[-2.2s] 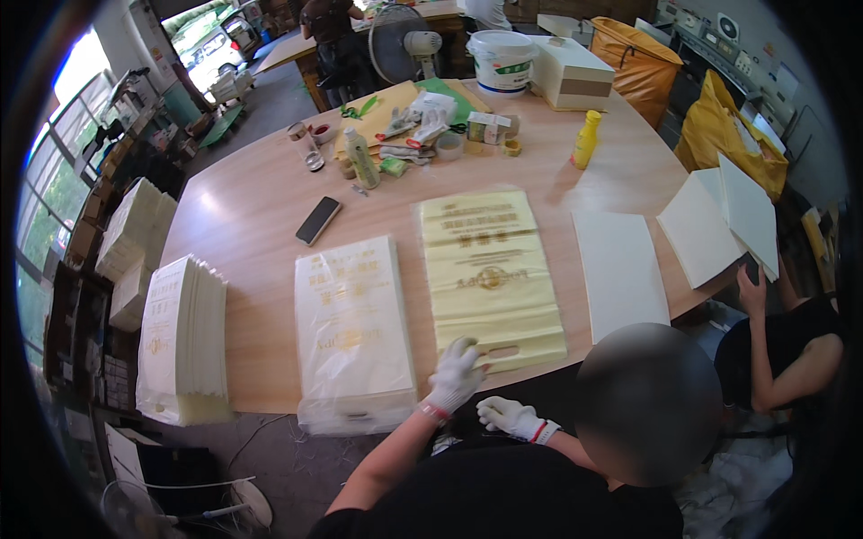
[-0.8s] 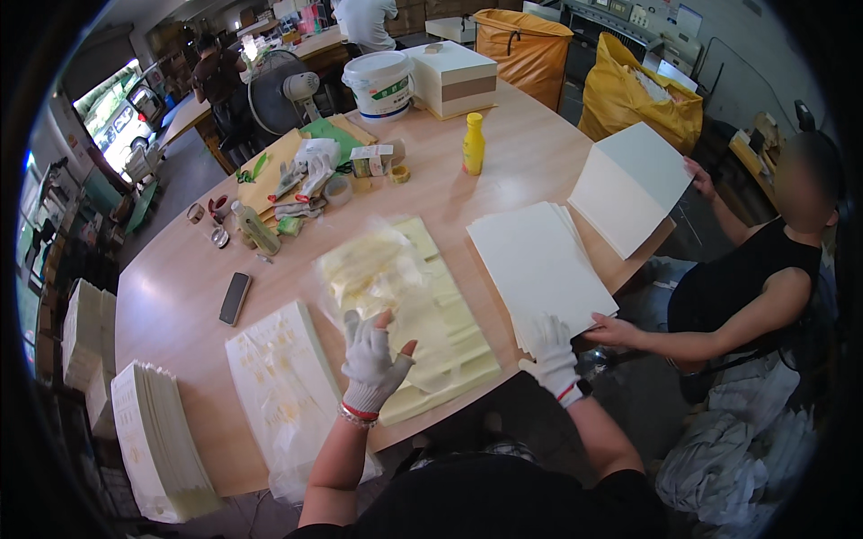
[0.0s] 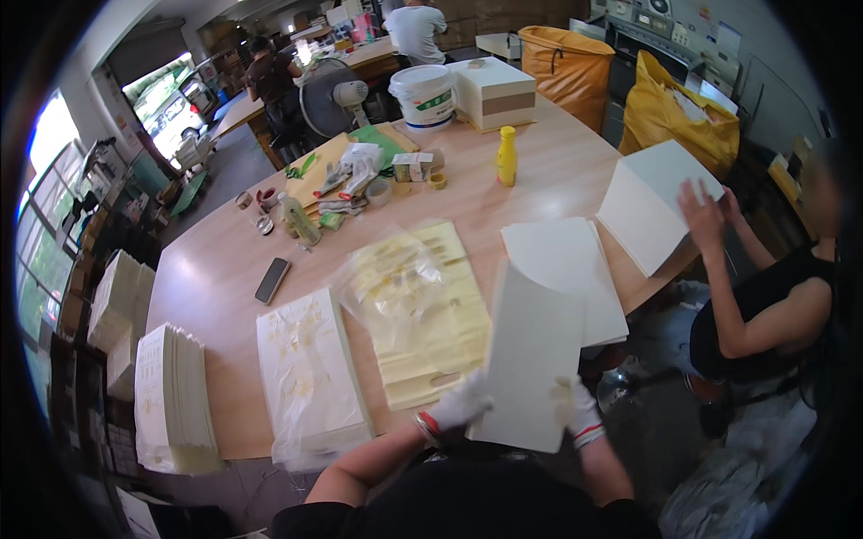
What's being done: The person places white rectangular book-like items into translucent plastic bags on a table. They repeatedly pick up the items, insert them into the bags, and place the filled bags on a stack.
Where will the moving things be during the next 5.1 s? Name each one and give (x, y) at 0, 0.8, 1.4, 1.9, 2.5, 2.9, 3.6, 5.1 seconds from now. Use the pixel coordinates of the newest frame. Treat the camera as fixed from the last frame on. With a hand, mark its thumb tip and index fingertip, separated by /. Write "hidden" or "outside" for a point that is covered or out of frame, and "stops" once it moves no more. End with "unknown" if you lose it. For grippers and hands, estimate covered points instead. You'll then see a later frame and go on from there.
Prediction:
translucent plastic bag with gold print: (402, 290) (439, 297) (425, 292) (444, 378) (400, 357) (310, 372) stops
white rectangular booklet: (531, 357) (487, 341) (452, 369) (442, 378) (398, 351) (309, 364) stops
translucent plastic bag with gold print: hidden hidden hidden (344, 318) (344, 318) (344, 318) (401, 300) (420, 312)
white rectangular booklet: (573, 274) (573, 274) (573, 274) (573, 274) (573, 274) (573, 274) (573, 274) (530, 357)
left hand: (495, 406)/(492, 377) (512, 355)/(514, 337) (396, 351)/(388, 343) (419, 457)/(417, 445) (369, 447)/(370, 451) (288, 447)/(284, 439) (444, 361)/(442, 365) (497, 393)/(500, 372)
right hand: (569, 373)/(551, 377) (504, 370)/(510, 352) (504, 333)/(506, 312) (523, 441)/(529, 435) (472, 400)/(464, 394) (370, 439)/(374, 435) (454, 369)/(454, 368) (571, 375)/(555, 377)

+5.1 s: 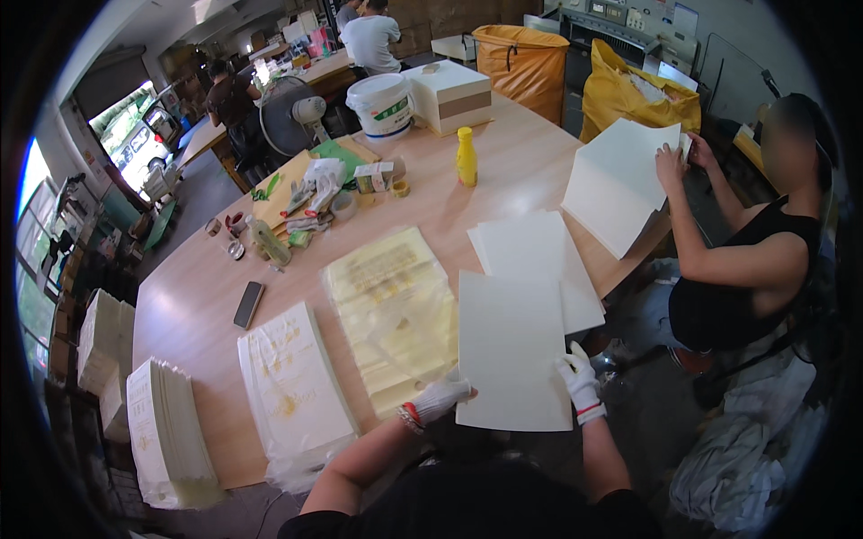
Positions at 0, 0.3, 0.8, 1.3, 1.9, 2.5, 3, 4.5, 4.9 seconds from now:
translucent plastic bag with gold print: (394, 318) (394, 318) (405, 316) (409, 308) (421, 361) (294, 384) (298, 395) stops
white rectangular booklet: (512, 352) (514, 339) (469, 371) (443, 368) (422, 361) (291, 372) (297, 386) stops
translucent plastic bag with gold print: hidden hidden hidden hidden (381, 282) (381, 282) (404, 318) (399, 300) (388, 323)
white rectangular booklet: (542, 256) (542, 256) (542, 256) (542, 256) (542, 256) (542, 256) (542, 256) (542, 276) (510, 335)
left hand: (482, 391)/(483, 370) (496, 433)/(486, 393) (473, 368)/(474, 341) (387, 369)/(370, 348) (408, 453)/(409, 447) (282, 465)/(284, 465) (415, 397)/(409, 389) (405, 341)/(393, 319) (492, 367)/(499, 356)
right hand: (554, 364)/(539, 369) (499, 387)/(508, 381) (493, 392)/(489, 377) (489, 340)/(483, 307) (513, 412)/(511, 381) (372, 430)/(372, 430) (434, 436)/(432, 436) (516, 346)/(523, 325) (520, 385)/(517, 380)

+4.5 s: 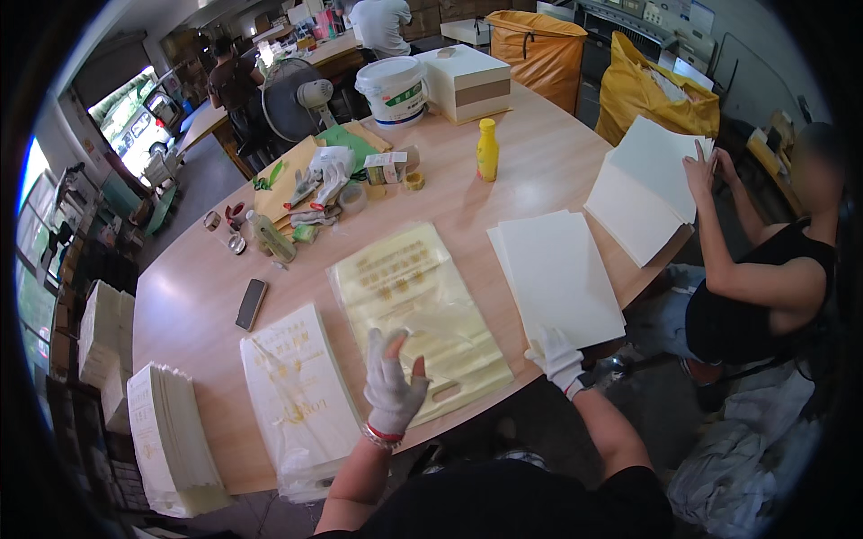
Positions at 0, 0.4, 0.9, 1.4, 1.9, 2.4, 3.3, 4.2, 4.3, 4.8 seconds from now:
translucent plastic bag with gold print: (411, 307) (399, 331) (399, 331) (411, 312) (411, 303) (423, 310) (428, 375) (303, 403) stops
white rectangular booklet: (561, 280) (530, 347) (523, 350) (490, 362) (453, 369) (448, 380) (422, 368) (301, 392) stops
translucent plastic bag with gold print: hidden hidden hidden hidden hidden hidden (375, 287) (408, 329) (413, 325) (406, 322)
left hand: (423, 360)/(411, 338) (509, 378)/(515, 365) (511, 407)/(505, 380) (479, 348)/(469, 322) (463, 357)/(460, 335) (397, 382)/(384, 368) (404, 464)/(406, 464) (446, 393)/(440, 387) (449, 389)/(443, 385) (390, 343)/(398, 352)
right hand: (531, 352)/(539, 330) (539, 398)/(536, 393) (528, 378)/(529, 362) (514, 384)/(515, 374) (481, 311)/(486, 290) (507, 349)/(506, 309) (499, 412)/(491, 407) (473, 438)/(470, 434) (485, 433)/(481, 430) (464, 374)/(472, 366)

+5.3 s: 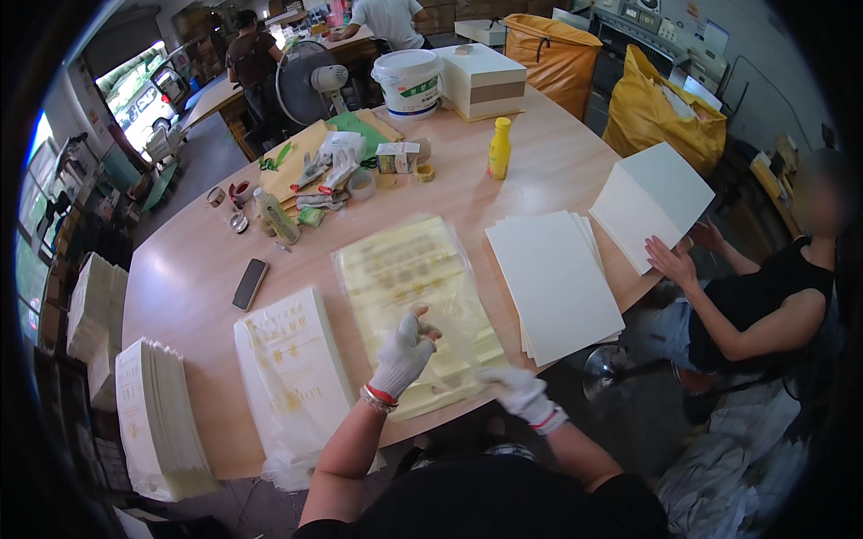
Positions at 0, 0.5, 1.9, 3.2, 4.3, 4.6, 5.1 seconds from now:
translucent plastic bag with gold print: (415, 307) (422, 316) (425, 313) (428, 344) (393, 370) (295, 386) (299, 388)
white rectangular booklet: (554, 286) (563, 285) (466, 344) (441, 386) (391, 356) (293, 373) (298, 375)
left hand: (431, 336)/(423, 310) (524, 378)/(523, 372) (499, 360)/(498, 334) (402, 426)/(395, 427) (356, 464)/(362, 467) (276, 461)/(281, 462) (441, 405)/(437, 398)
right hand: (488, 382)/(484, 369) (549, 347)/(556, 341) (502, 356)/(510, 338) (504, 397)/(509, 392) (462, 402)/(457, 390) (363, 439)/(370, 439) (484, 415)/(481, 412)

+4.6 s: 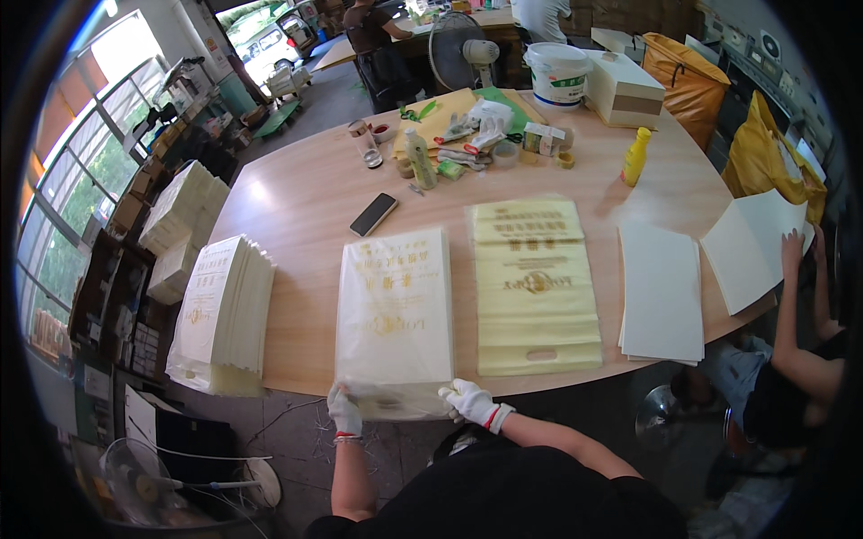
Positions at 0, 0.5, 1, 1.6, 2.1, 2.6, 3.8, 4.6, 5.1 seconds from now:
translucent plastic bag with gold print: (535, 284) (539, 287) (536, 281) (541, 269) (552, 282) (552, 282) (539, 286) (541, 326) (459, 316)
white rectangular booklet: (661, 291) (661, 291) (661, 291) (661, 291) (673, 287) (622, 365) (551, 342) (542, 333) (459, 306)
left hand: (340, 390)/(344, 392) (530, 376)/(529, 368) (537, 325)/(532, 332) (552, 286)/(550, 265) (595, 381)/(601, 370) (579, 397)/(578, 370) (568, 373)/(577, 352) (481, 415)/(484, 413) (401, 411)/(405, 414)
right hand: (443, 389)/(447, 393) (562, 400)/(559, 397) (551, 342)/(548, 347) (568, 349)/(570, 336) (641, 334)/(650, 326) (625, 389)/(624, 377) (593, 345)/(604, 330) (594, 414)/(602, 390) (514, 383)/(511, 372)

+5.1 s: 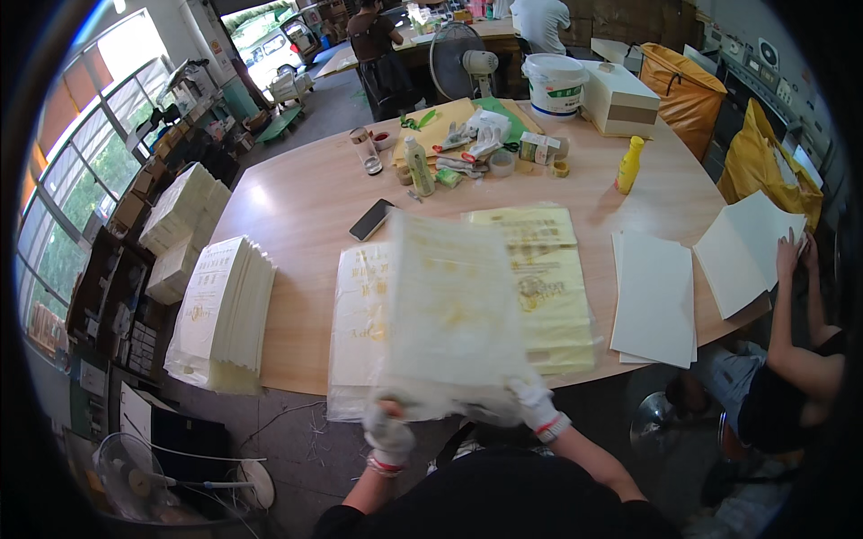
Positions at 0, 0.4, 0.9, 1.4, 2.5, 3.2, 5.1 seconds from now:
translucent plastic bag with gold print: (452, 317) (391, 325) (391, 325) (391, 325) (391, 325) (391, 325) hidden
white rectangular booklet: (452, 307) (394, 313) (394, 313) (394, 313) (394, 313) (394, 313) hidden
translucent plastic bag with gold print: (542, 287) (542, 287) (530, 289) (526, 286) (522, 289) (524, 285) (419, 310)
white rectangular booklet: (654, 298) (654, 298) (654, 298) (654, 298) (609, 358) (586, 354) (419, 301)
left hand: (394, 407)/(398, 410) (387, 384)/(381, 367) (564, 367)/(559, 368) (521, 292)/(516, 284) (583, 378)/(589, 368) (542, 295)/(540, 279) (367, 396)/(369, 402)
right hand: (506, 384)/(502, 373) (462, 405)/(459, 404) (583, 394)/(575, 393) (552, 340)/(560, 327) (619, 398)/(625, 388) (600, 408)/(606, 391) (480, 385)/(477, 375)

